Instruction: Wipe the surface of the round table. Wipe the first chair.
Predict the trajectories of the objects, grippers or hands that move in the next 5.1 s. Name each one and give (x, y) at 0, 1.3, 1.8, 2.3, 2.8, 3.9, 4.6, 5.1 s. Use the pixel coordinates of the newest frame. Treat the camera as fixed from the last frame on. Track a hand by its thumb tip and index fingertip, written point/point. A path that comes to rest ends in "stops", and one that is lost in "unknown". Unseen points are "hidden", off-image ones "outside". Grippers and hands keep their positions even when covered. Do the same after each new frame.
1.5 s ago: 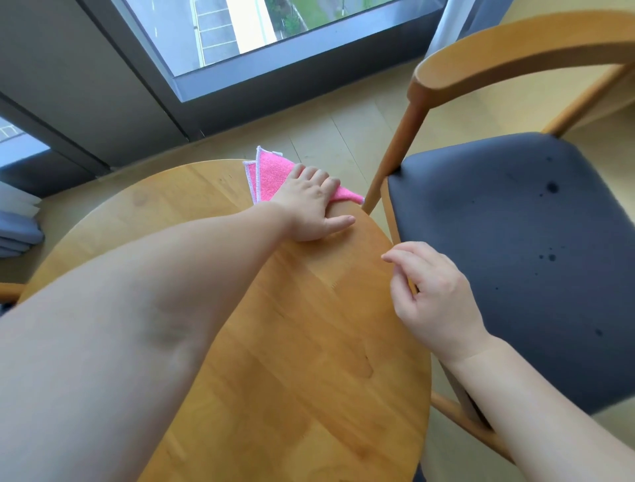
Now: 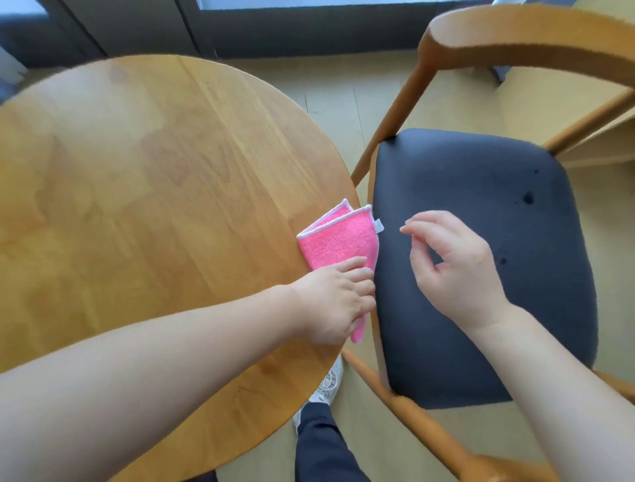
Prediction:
pink cleaning cloth: (344, 253) (306, 339) (250, 401) (206, 450) (123, 453) hidden hidden hidden
left hand: (371, 316)/(367, 309) outside/(211, 480) outside outside outside unknown
right hand: (422, 233)/(407, 228) (315, 387)/(279, 332) (245, 453)/(220, 382) outside/(172, 413) outside/(81, 431) unknown

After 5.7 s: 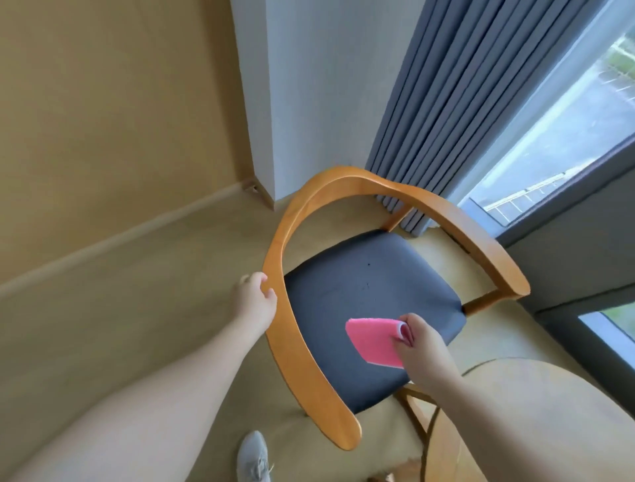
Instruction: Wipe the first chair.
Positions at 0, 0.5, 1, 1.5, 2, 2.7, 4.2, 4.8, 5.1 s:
pink cleaning cloth: (378, 341) (347, 302) (320, 282) (317, 281) (297, 277) (348, 254) (375, 279) (320, 330) (328, 348)
left hand: (266, 285)/(263, 275) (286, 274)/(283, 250) (281, 277)/(283, 277) (281, 270)/(279, 253) (280, 270)/(278, 253) (282, 274)/(289, 276) (292, 286)/(287, 294) stops
right hand: (403, 338)/(398, 335) (363, 296)/(355, 300) (321, 306)/(315, 297) (300, 290)/(306, 272) (285, 292)/(279, 277) (338, 265)/(337, 248) (365, 291)/(364, 273) (314, 353)/(305, 330) (324, 371)/(312, 350)

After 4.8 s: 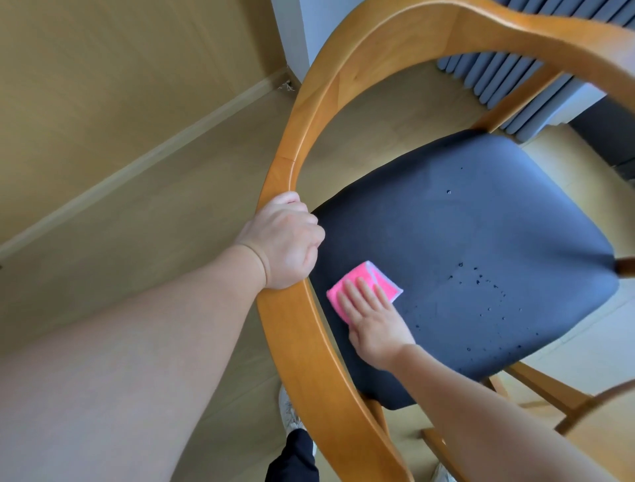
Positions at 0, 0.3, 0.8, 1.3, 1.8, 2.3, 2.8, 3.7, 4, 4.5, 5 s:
pink cleaning cloth: (363, 291) (373, 317) (498, 263) (416, 333) (418, 343) (485, 316) (431, 380) (519, 335) (498, 345) (542, 314) (596, 270)
left hand: (309, 236)/(300, 251) (311, 235)/(300, 250) (319, 235)/(305, 251) (355, 343)/(339, 358) (358, 336)/(342, 344) (361, 341)/(346, 351) (361, 340)/(342, 348) (364, 348)/(346, 353) (366, 349)/(348, 356) (419, 296)/(412, 301) (441, 274)/(443, 278)
right hand: (353, 323)/(341, 289) (366, 350)/(351, 318) (475, 278)/(483, 247) (394, 357)/(394, 323) (406, 371)/(398, 335) (453, 319)/(467, 292) (405, 382)/(427, 358) (498, 326)/(533, 327) (474, 333)/(508, 328) (512, 302)/(543, 292) (569, 262)/(597, 248)

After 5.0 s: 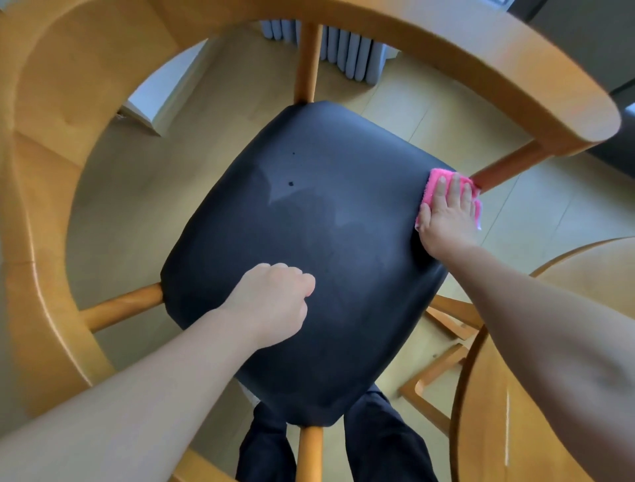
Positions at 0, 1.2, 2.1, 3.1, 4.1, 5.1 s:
pink cleaning cloth: (449, 200) (396, 181) (331, 202) (361, 129) (285, 147) (279, 172)
left hand: (297, 287)/(307, 284) (284, 230)/(261, 242) (245, 221)/(216, 234) (226, 200)/(199, 213) (200, 224)/(172, 238) (198, 240)/(171, 251)
right hand: (426, 203)/(444, 177) (369, 192)/(381, 164) (307, 230)/(311, 202) (340, 134)/(346, 110) (271, 172)/(265, 144) (263, 199)/(259, 173)

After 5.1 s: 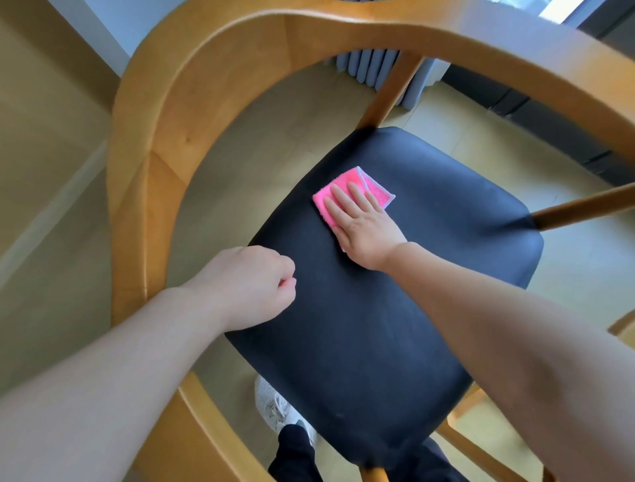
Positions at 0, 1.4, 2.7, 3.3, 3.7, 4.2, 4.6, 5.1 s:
pink cleaning cloth: (351, 198) (464, 459) hidden outside outside outside outside outside
left hand: (290, 270)/(267, 281) outside unknown
right hand: (334, 224)/(328, 196) outside/(428, 472) unknown

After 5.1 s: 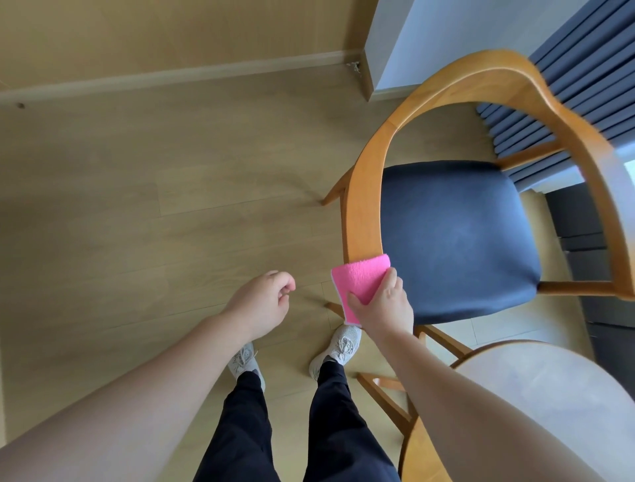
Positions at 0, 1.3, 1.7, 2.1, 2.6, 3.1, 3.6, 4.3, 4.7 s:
pink cleaning cloth: (360, 283) (358, 186) (383, 136) (384, 132) (386, 138) (417, 104) (451, 83) (475, 76) (498, 76)
left hand: (284, 292)/(292, 288) (278, 176)/(290, 180) (285, 156)/(296, 158) (330, 146)/(340, 146) (334, 144)/(343, 144) (347, 129)/(355, 129) (385, 99)/(393, 98) (444, 90)/(451, 93) (463, 102)/(469, 107)
right hand: (350, 291)/(387, 272) (350, 181)/(380, 187) (380, 129)/(398, 142) (412, 114)/(414, 104) (389, 156)/(353, 139) (419, 111)/(397, 102) (454, 88)/(434, 67) (473, 82)/(468, 51) (493, 82)/(496, 50)

